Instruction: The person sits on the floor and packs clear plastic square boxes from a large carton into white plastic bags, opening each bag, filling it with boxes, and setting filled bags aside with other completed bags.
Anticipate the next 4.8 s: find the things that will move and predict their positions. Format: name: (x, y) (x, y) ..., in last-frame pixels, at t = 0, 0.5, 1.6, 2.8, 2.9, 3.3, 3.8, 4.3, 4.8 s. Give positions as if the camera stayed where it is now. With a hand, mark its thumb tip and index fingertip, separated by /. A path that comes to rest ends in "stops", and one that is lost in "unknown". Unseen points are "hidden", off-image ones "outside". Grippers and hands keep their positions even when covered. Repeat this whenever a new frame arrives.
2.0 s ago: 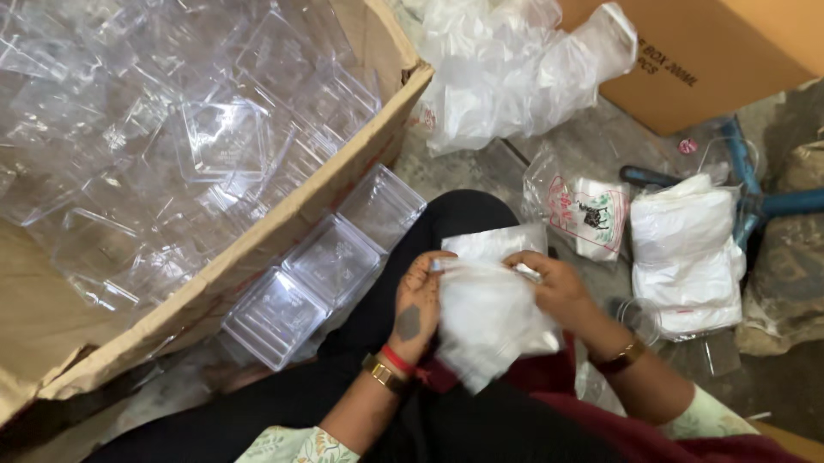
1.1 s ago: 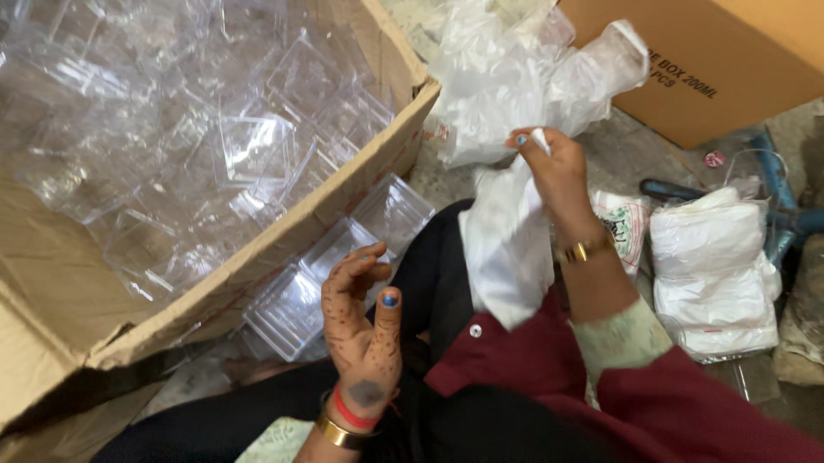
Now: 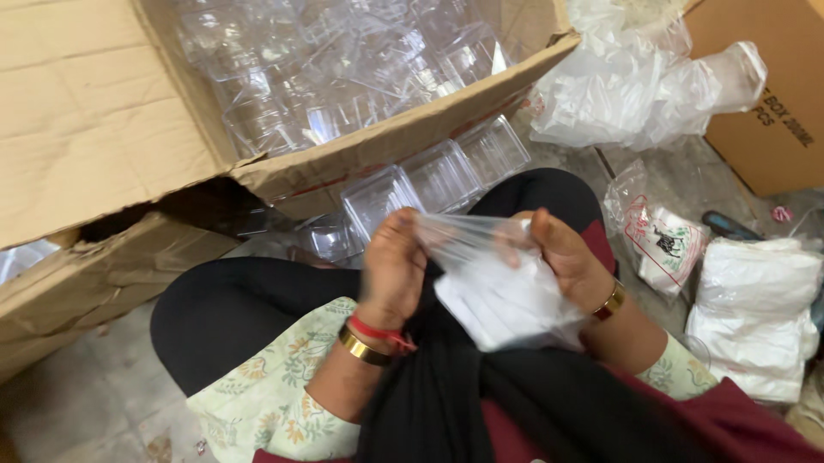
bunch of white plastic bags: (502, 289) (431, 242) (499, 302) (421, 274) (419, 281) (438, 277) (424, 286) stops
left hand: (403, 212)/(422, 223) (348, 210)/(341, 207) (308, 207)/(305, 199) (345, 237)/(347, 215) (339, 266)/(347, 256) (384, 240)/(390, 234) (369, 220)/(372, 211) (366, 220)/(368, 213) (374, 221)/(379, 210)
right hand: (546, 217)/(533, 253) (411, 184)/(406, 161) (542, 260)/(542, 274) (420, 260)/(417, 215) (425, 258)/(424, 220) (464, 241)/(452, 220) (416, 271)/(411, 232) (441, 251)/(418, 226) (415, 299)/(407, 233)

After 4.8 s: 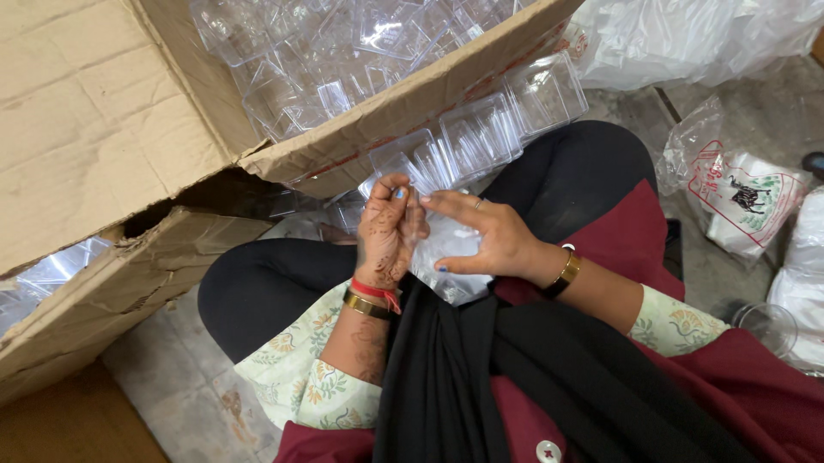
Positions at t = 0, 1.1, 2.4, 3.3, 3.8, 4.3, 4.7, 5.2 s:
bunch of white plastic bags: (451, 260) (458, 244) (460, 256) (467, 253) (470, 251) (476, 261) (478, 260) (474, 254)
thin translucent plastic bag: hidden (526, 280) (469, 323) (438, 347) (432, 347) (442, 287) (450, 203) (444, 270)
clear square plastic box: (409, 163) (409, 165) (426, 221) (432, 210) (382, 189) (400, 178) stops
left hand: (398, 191)/(403, 180) (416, 212)/(394, 168) (453, 259)/(443, 197) (460, 261)/(452, 188) (397, 195)/(360, 174) (416, 205)/(375, 175) (434, 231)/(420, 208) (423, 212)/(429, 214)
right hand: (444, 269)/(431, 203) (457, 236)/(451, 174) (467, 266)/(455, 194) (466, 258)/(452, 200) (481, 325)/(446, 284) (466, 277)/(453, 270) (480, 216)/(463, 208) (475, 206)/(455, 198)

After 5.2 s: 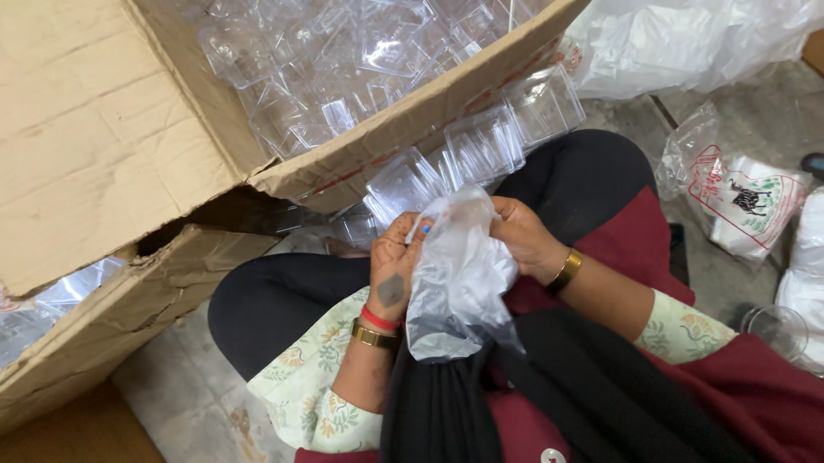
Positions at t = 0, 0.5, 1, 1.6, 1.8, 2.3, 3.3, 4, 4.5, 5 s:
bunch of white plastic bags: (479, 264) (477, 257) (437, 235) (437, 242) (444, 248) (418, 265) (547, 160) (508, 229) (464, 269) (463, 259)
thin translucent plastic bag: (451, 280) (430, 276) (419, 228) (423, 257) (442, 260) (409, 267) (633, 58) hidden hidden hidden
left hand: (428, 223)/(433, 225) (367, 229)/(374, 211) (371, 204)/(367, 195) (363, 213)/(360, 203) (380, 221)/(368, 190) (372, 223)/(377, 207) (290, 214)/(300, 207) (423, 247)/(400, 187) (428, 209)/(428, 211) (388, 196)/(398, 191)
right hand: (479, 216)/(459, 208) (467, 209)/(461, 204) (425, 172)/(418, 148) (444, 195)/(425, 173) (453, 190)/(440, 183) (442, 208)/(427, 189) (656, 76)/(645, 81) (535, 155)/(514, 148) (451, 202)/(439, 204) (475, 174)/(469, 202)

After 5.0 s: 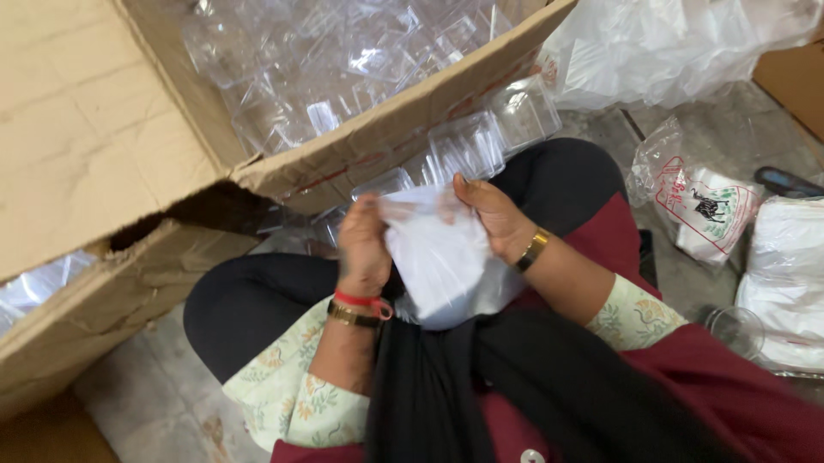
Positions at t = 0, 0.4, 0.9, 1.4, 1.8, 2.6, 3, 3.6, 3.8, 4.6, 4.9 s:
bunch of white plastic bags: (444, 261) (484, 236) (473, 247) (471, 231) (459, 230) (457, 233) (528, 215) (545, 184) (478, 262) (491, 248) (530, 196)
left hand: (371, 199)/(381, 193) (418, 169)/(413, 162) (405, 197)/(407, 170) (411, 166)/(413, 141) (394, 181)/(395, 158) (378, 164)/(384, 164) (390, 182)/(360, 160) (385, 181)/(389, 174) (466, 206)/(452, 177) (390, 169)/(404, 175) (467, 140)/(457, 132)
right hand: (456, 179)/(450, 206) (493, 173)/(493, 166) (486, 195)/(490, 181) (486, 170)/(479, 139) (481, 182)/(472, 152) (462, 183)/(449, 173) (582, 134)/(553, 110) (590, 113)/(596, 87) (495, 188)/(472, 186) (501, 169)/(496, 185) (540, 118)/(545, 101)

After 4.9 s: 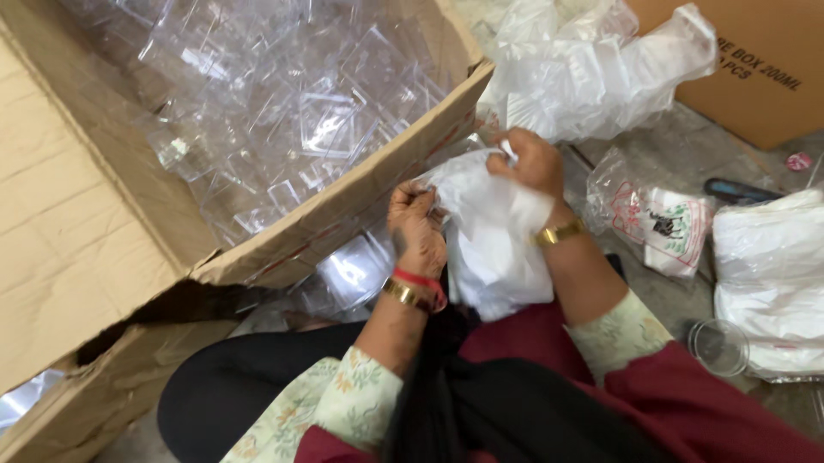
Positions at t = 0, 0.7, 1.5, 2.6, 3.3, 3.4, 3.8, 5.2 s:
bunch of white plastic bags: (496, 238) (546, 304) (577, 291) (536, 238) (530, 200) (530, 200) (524, 211) (526, 280)
clear square plastic box: (354, 270) (354, 270) (354, 270) (369, 260) (366, 255) (365, 254) (356, 249) (327, 278)
clear square plastic box: (406, 218) (406, 218) (406, 218) (399, 228) (400, 226) (400, 226) (397, 225) (392, 231)
clear square plastic box: (458, 176) (458, 176) (458, 176) (439, 195) (437, 193) (438, 192) (435, 195) (438, 200)
left hand: (428, 194)/(417, 188) (490, 241)/(492, 218) (508, 238)/(505, 214) (362, 260)/(343, 260) (368, 261)/(339, 247) (367, 260)/(333, 250) (351, 260)/(321, 252) (333, 315)/(284, 306)
right hand: (492, 165)/(494, 149) (577, 250)/(567, 230) (607, 202)/(590, 199) (459, 191)/(469, 190) (472, 185)/(455, 179) (468, 185)/(454, 179) (461, 194)/(447, 189) (469, 211)/(465, 164)

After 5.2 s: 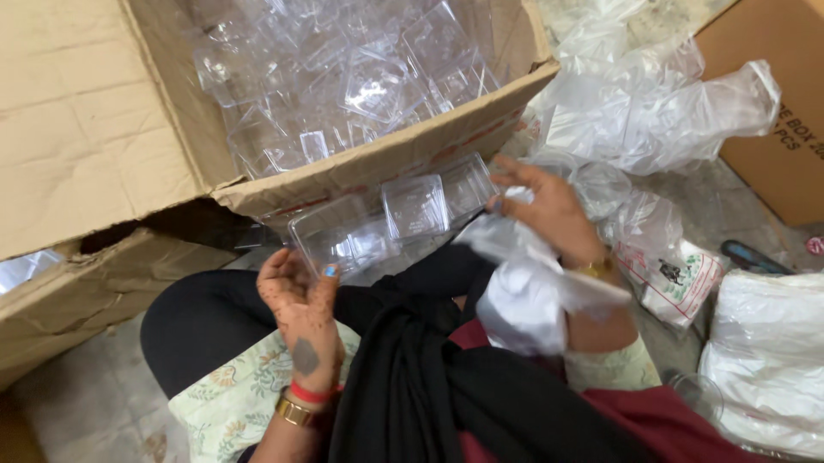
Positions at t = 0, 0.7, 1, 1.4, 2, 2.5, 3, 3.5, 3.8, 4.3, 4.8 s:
bunch of white plastic bags: (528, 289) (513, 279) (511, 282) (512, 273) (500, 281) (496, 284) (522, 278) (491, 314) (487, 296) (502, 315) (491, 230)
clear square plastic box: (335, 238) (334, 248) (334, 248) (331, 249) (351, 244) hidden hidden hidden hidden hidden hidden
clear square plastic box: (415, 206) (422, 205) (418, 199) (417, 200) (410, 202) (434, 198) (417, 193) (415, 199) (415, 199) (415, 199) hidden
clear square plastic box: (466, 188) (482, 178) (474, 178) (472, 176) (464, 181) (468, 185) (479, 168) (475, 172) (475, 172) (475, 172) hidden
left hand: (333, 275)/(287, 254) (410, 248)/(388, 210) (414, 239)/(391, 218) (378, 258)/(382, 220) (370, 265)/(356, 212) (449, 245)/(435, 171) (483, 247)/(464, 196) (458, 240)/(460, 240) (453, 238)/(452, 231) (402, 207)/(417, 227) (422, 180)/(417, 174)
right hand: (490, 208)/(497, 162) (506, 185)/(510, 175) (494, 185)/(495, 176) (508, 169)/(509, 161) (500, 176)/(498, 167) (498, 174)/(488, 187) (551, 200)/(548, 185) (495, 260)/(486, 234) (503, 228)/(494, 226) (516, 250)/(520, 263) (501, 149)/(494, 129)

